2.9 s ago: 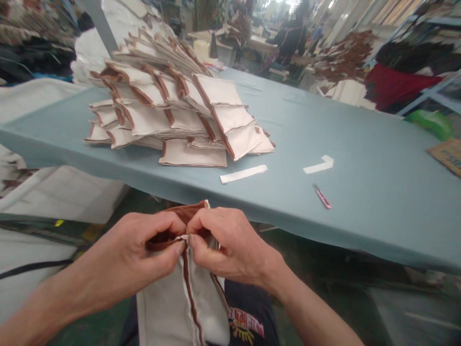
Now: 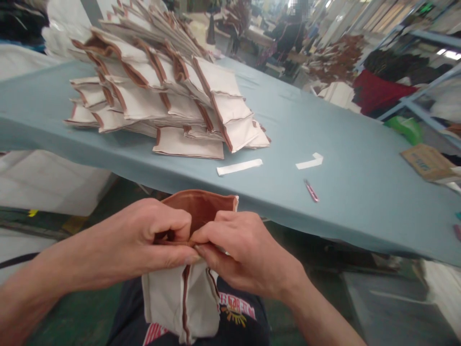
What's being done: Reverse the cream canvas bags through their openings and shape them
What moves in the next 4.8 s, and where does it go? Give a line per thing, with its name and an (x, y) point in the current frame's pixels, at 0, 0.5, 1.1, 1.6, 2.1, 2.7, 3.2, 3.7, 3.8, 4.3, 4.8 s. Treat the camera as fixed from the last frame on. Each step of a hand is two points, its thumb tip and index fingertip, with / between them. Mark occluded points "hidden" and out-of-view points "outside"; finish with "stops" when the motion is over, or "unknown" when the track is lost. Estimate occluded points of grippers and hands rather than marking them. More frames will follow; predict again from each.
cream canvas bag with brown lining: (183, 277) (197, 263) (222, 263) (218, 268) (211, 258) (202, 262) (209, 261) (208, 262) (209, 261) (201, 259) (198, 265)
right hand: (196, 243)/(195, 256) (208, 261)/(221, 239) (227, 242)/(242, 244) (218, 232)/(232, 235) (221, 228)/(223, 231) (214, 229)/(218, 235) (211, 232)/(216, 238) (210, 235)/(218, 242) (207, 236)/(218, 240) (191, 236)/(215, 238) (197, 237)/(216, 242)

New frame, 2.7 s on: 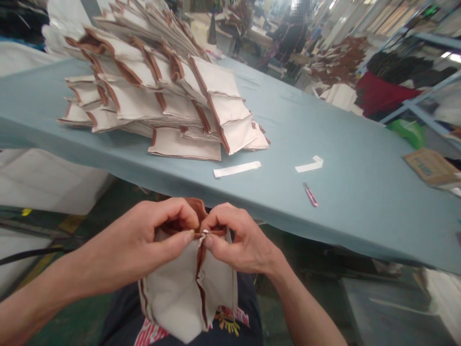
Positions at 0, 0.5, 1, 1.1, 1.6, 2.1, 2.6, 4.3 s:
cream canvas bag with brown lining: (189, 274) (195, 274) (196, 274) (197, 273) (187, 272) (184, 277) (190, 274) (205, 269)
left hand: (190, 232)/(187, 247) (187, 236)/(201, 242) (188, 233)/(191, 248) (186, 233)/(190, 248) (191, 231)/(182, 248) (197, 247)/(175, 249) (196, 241)/(180, 253) (171, 234)/(191, 246)
right hand: (204, 238)/(208, 244) (198, 243)/(205, 247) (199, 244)/(207, 251) (196, 245)/(207, 249) (177, 247)/(204, 247) (185, 246)/(206, 251) (207, 247)/(212, 248) (194, 259)/(205, 255)

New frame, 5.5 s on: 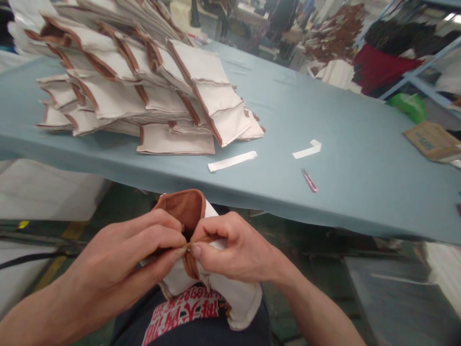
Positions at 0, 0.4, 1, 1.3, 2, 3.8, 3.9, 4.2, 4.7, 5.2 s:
cream canvas bag with brown lining: (202, 269) (191, 266) (192, 274) (192, 283) (205, 274) (183, 259) (183, 260) (191, 256) (205, 265) (212, 266)
left hand: (177, 243)/(182, 252) (171, 249)/(183, 253) (166, 268)/(188, 260) (163, 274)/(178, 272) (195, 239)/(191, 262) unknown
right hand: (193, 256)/(202, 262) (190, 256)/(196, 266) (162, 271)/(197, 269) (165, 300)/(199, 284) (194, 258)/(208, 266) (205, 215)/(203, 228) (206, 224)/(208, 229) (195, 251)/(213, 248) (191, 258)/(208, 237) (194, 262)/(205, 232)

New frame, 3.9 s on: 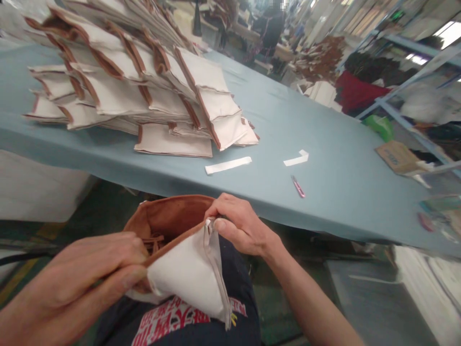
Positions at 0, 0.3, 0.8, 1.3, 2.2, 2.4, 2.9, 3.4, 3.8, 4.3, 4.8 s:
cream canvas bag with brown lining: (184, 258) (191, 254) (207, 261) (214, 262) (200, 265) (193, 268) (191, 272) (187, 284) (197, 273) (202, 262) (207, 261)
left hand: (142, 267)/(134, 293) (151, 234)/(154, 246) (194, 234)/(197, 246) (204, 237)/(200, 260) (190, 242)/(188, 268) (187, 248)/(177, 281) (188, 265)/(184, 289) (176, 253)/(173, 276) (191, 240)/(188, 258) (197, 231)/(187, 250) (195, 233)/(196, 245)
right hand: (207, 222)/(207, 228) (198, 247)/(214, 245) (197, 252)/(210, 235) (199, 257)/(207, 230) (200, 242)/(198, 242) (194, 248)/(198, 250) (184, 252)/(197, 255) (178, 272)/(199, 264) (195, 252)/(209, 253) (202, 243)/(212, 244) (204, 244)/(217, 246)

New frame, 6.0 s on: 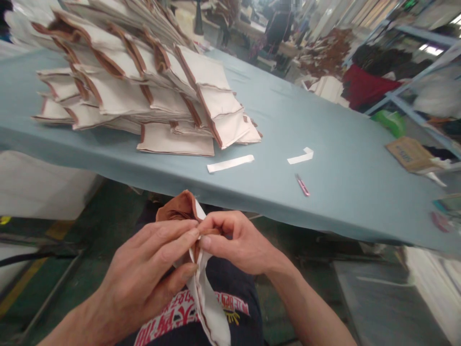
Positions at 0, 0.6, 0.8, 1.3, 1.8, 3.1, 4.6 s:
cream canvas bag with brown lining: (200, 264) (202, 270) (207, 276) (214, 264) (194, 248) (190, 278) (186, 258)
left hand: (184, 260)/(200, 236) (184, 255)/(204, 248) (200, 246)/(191, 265) (215, 245)/(190, 268) (203, 231)/(189, 260) (193, 223)/(179, 247) (188, 233)/(171, 268)
right hand: (185, 254)/(201, 248) (199, 251)/(205, 258) (203, 253)/(205, 267) (209, 231)/(215, 243) (194, 238)/(206, 248) (178, 268)/(207, 269) (194, 263)/(212, 265)

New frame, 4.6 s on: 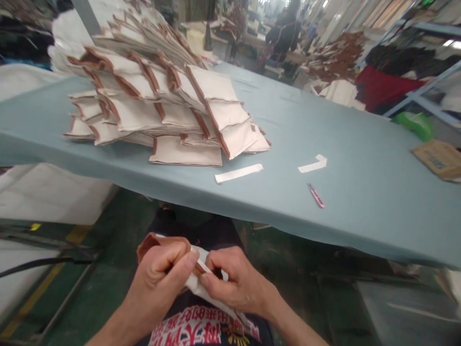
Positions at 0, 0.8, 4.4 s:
cream canvas bag with brown lining: (193, 274) (177, 273) (209, 258)
long straight white strip: (239, 173) (239, 173) (231, 232)
left hand: (195, 248)/(178, 284) (166, 257)/(146, 285) (217, 224)/(223, 233)
right hand: (201, 279)/(219, 282) (189, 274)/(204, 283) (251, 220)/(244, 227)

